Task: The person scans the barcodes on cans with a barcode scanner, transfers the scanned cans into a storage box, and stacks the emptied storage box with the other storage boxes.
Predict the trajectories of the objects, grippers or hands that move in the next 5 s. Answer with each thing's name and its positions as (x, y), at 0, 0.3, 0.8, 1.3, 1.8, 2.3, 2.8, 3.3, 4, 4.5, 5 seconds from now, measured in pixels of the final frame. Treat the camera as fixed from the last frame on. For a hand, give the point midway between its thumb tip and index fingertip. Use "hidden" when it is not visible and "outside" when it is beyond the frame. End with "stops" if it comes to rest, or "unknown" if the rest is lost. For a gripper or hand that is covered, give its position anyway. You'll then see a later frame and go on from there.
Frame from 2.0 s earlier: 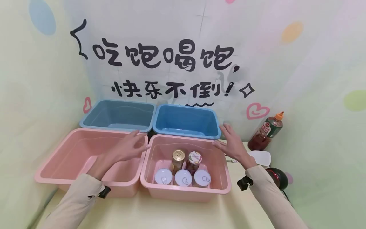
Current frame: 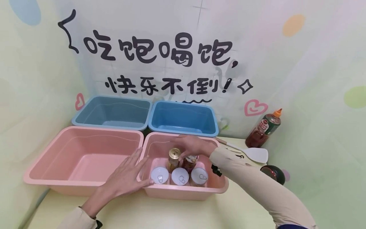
gold-lidded jar with yellow contents: (174, 158) (174, 158) (173, 159) (172, 158) (174, 155) (177, 147) (182, 142) (191, 141) (221, 140) (244, 148) (254, 160)
right hand: (172, 152) (170, 157) (169, 161) (169, 158) (171, 152) (174, 142) (179, 135) (190, 133) (224, 132) (248, 141) (259, 155)

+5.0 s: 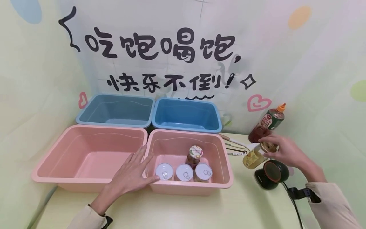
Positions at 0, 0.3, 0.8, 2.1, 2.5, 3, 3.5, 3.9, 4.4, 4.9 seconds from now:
gold-lidded jar with yellow contents: (259, 155) (262, 158) (260, 162) (259, 165) (261, 167) (266, 171) (266, 173) (266, 174) (267, 171) (268, 169)
right hand: (263, 150) (267, 154) (264, 158) (265, 164) (265, 165) (269, 160) (273, 162) (275, 162) (278, 160) (278, 157)

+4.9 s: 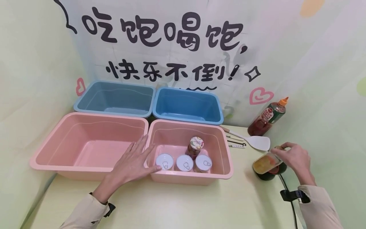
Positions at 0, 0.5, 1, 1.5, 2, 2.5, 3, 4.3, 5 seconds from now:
gold-lidded jar with yellow contents: (268, 162) (263, 137) (249, 112) (230, 103) (210, 94) (189, 91) (175, 89) (141, 99) (138, 104)
right hand: (278, 151) (271, 125) (254, 102) (232, 89) (211, 81) (189, 78) (173, 76) (136, 89) (133, 98)

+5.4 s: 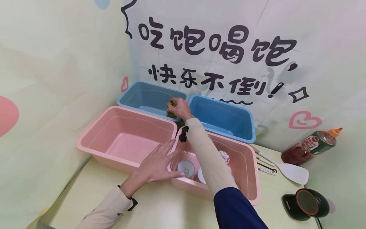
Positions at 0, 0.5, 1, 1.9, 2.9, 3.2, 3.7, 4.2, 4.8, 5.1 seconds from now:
right hand: (168, 105) (165, 108) (167, 111) (168, 111) (168, 112) (168, 111) (170, 99) (181, 100) (204, 128) (209, 145)

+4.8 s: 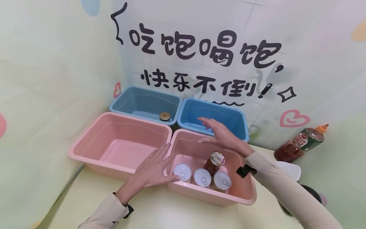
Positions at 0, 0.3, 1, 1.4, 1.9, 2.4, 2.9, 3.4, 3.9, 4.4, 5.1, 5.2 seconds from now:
dark red jar with patterned lid: (214, 163) (214, 163) (214, 163) (213, 164) (212, 163) (213, 162) (214, 158) (219, 153) (231, 148) (254, 150) (282, 164) (283, 166)
right hand: (199, 131) (204, 148) (213, 163) (213, 165) (214, 164) (214, 162) (213, 156) (219, 150) (235, 144) (262, 146) (293, 161) (293, 163)

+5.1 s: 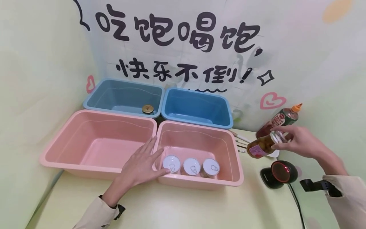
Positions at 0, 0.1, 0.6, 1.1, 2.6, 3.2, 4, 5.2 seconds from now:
dark red jar with patterned lid: (265, 145) (266, 147) (264, 153) (267, 157) (268, 167) (268, 167) (266, 167) (261, 126)
right hand: (275, 141) (275, 143) (272, 150) (273, 154) (275, 165) (274, 164) (270, 164) (267, 117)

